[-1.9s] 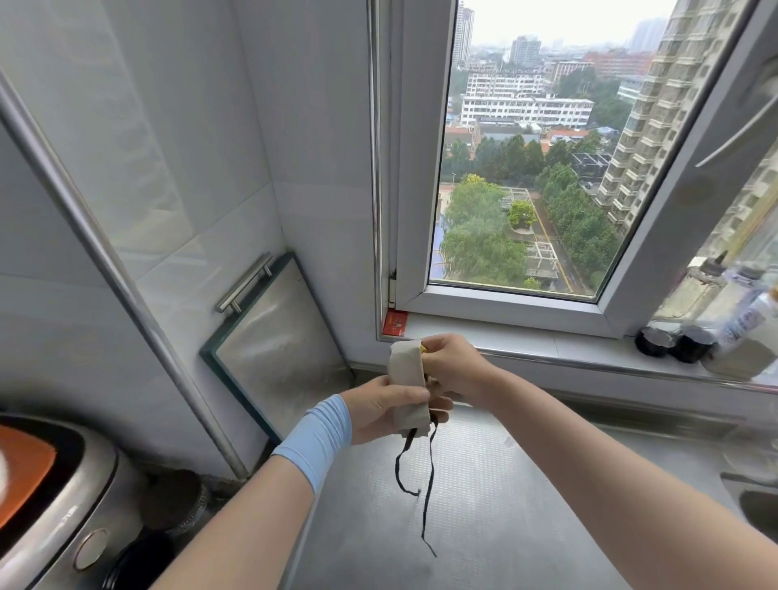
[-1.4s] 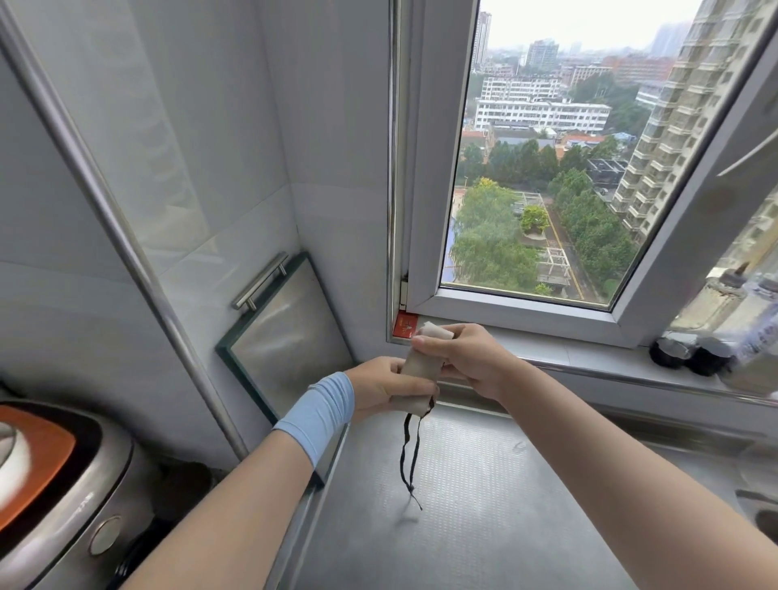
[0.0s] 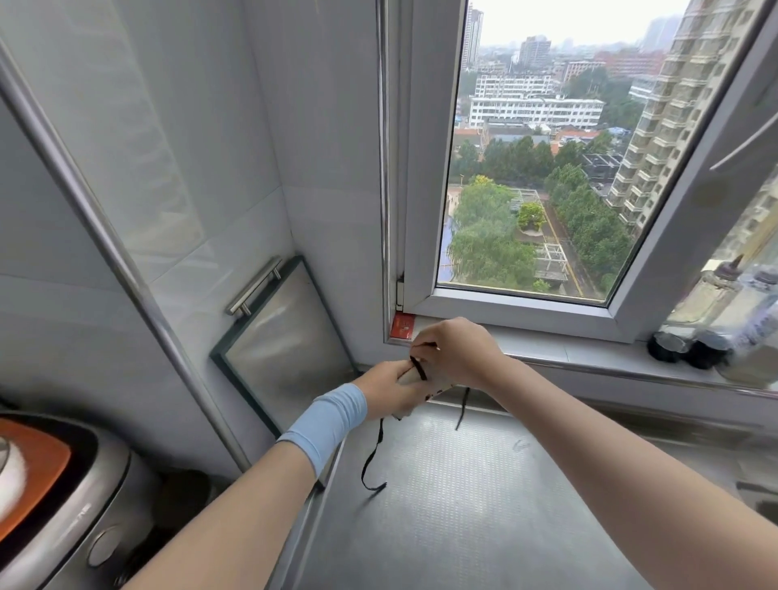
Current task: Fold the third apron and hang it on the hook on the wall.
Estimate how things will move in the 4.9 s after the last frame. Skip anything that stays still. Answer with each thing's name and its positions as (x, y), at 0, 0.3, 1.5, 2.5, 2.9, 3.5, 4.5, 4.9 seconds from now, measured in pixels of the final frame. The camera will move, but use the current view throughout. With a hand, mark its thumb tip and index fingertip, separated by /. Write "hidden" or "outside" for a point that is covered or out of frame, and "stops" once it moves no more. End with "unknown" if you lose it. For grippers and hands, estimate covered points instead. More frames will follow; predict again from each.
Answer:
rolled beige apron with black straps: (413, 383) (414, 359) (415, 424) (445, 427) (448, 466) (466, 542) (471, 560) (475, 558)
left hand: (434, 385)/(425, 392) (406, 343)/(414, 360) (402, 426)/(393, 398) (439, 414)/(448, 406) (439, 454)/(446, 447) (463, 513)/(458, 540) (466, 530)/(473, 527) (466, 534)/(472, 538)
right hand: (417, 344)/(413, 350) (443, 321)/(457, 305) (425, 379)/(427, 396) (450, 395)/(441, 422) (451, 446)/(446, 433) (464, 507)/(468, 497) (475, 520)/(478, 525) (478, 533)/(499, 544)

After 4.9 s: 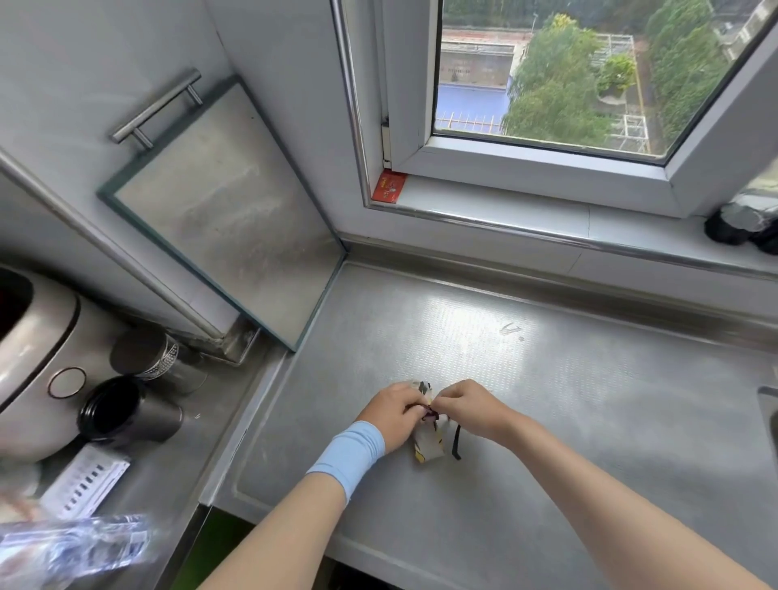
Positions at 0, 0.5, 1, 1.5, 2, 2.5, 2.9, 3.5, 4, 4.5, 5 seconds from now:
rolled beige apron with black straps: (425, 428) (428, 416) (424, 407) (423, 399) (418, 393) (422, 396) (418, 405) (418, 407) (407, 411) (402, 415) (416, 416)
left hand: (421, 406)/(428, 410) (426, 403)/(427, 402) (384, 402)/(398, 404) (409, 402)/(399, 423) (417, 408)/(415, 405) (402, 408)/(402, 424) (400, 408)/(415, 391) (401, 390)/(403, 401) (382, 395)/(367, 412) (411, 374)/(413, 384) (406, 387)/(410, 391)
right hand: (434, 407)/(451, 419) (431, 396)/(434, 411) (435, 394)/(435, 401) (438, 367)/(436, 372) (432, 370)/(446, 388) (429, 405)/(434, 420) (433, 406)/(436, 415) (430, 392)/(426, 388) (432, 401)/(410, 396) (419, 396)/(410, 396) (410, 382)/(415, 391)

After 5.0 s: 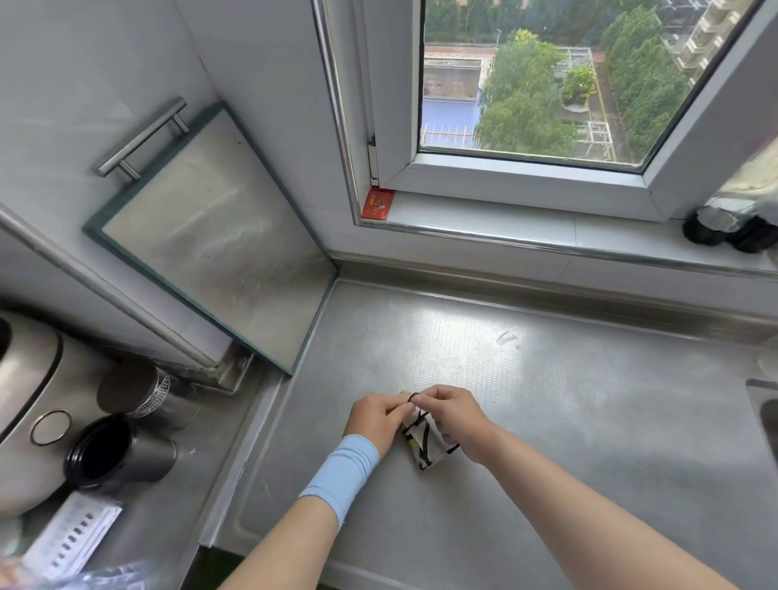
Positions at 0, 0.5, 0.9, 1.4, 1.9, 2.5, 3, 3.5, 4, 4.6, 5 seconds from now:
rolled beige apron with black straps: (422, 434) (423, 432) (430, 437) (432, 437) (426, 439) (433, 446) (440, 445) (443, 446) (444, 447) (421, 401) (376, 288)
left hand: (409, 405)/(413, 408) (422, 411)/(424, 425) (437, 415)/(420, 417) (420, 419)/(427, 425) (412, 445)/(418, 447) (408, 423)/(417, 434) (407, 424)/(420, 436) (409, 427)/(419, 434) (420, 402)/(431, 425) (418, 426)/(423, 392) (369, 300)/(375, 271)
right hand: (414, 400)/(419, 409) (437, 417)/(440, 428) (441, 382)/(434, 393) (431, 430)/(439, 435) (428, 436)/(426, 405) (434, 439)/(437, 445) (456, 427)/(465, 452) (466, 451)/(466, 460) (471, 426)/(473, 412) (432, 414)/(432, 385) (383, 268)/(378, 266)

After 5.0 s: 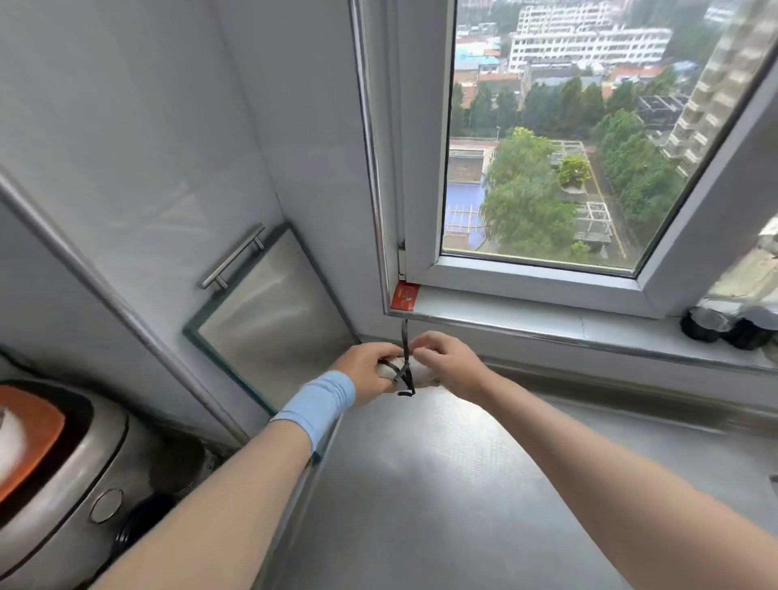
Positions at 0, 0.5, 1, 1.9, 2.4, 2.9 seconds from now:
rolled beige apron with black straps: (407, 372) (311, 165) outside outside outside outside
left hand: (401, 383)/(406, 356) (318, 146)/(325, 131) outside outside outside outside
right hand: (414, 355)/(408, 352) (314, 112)/(320, 134) outside outside outside outside

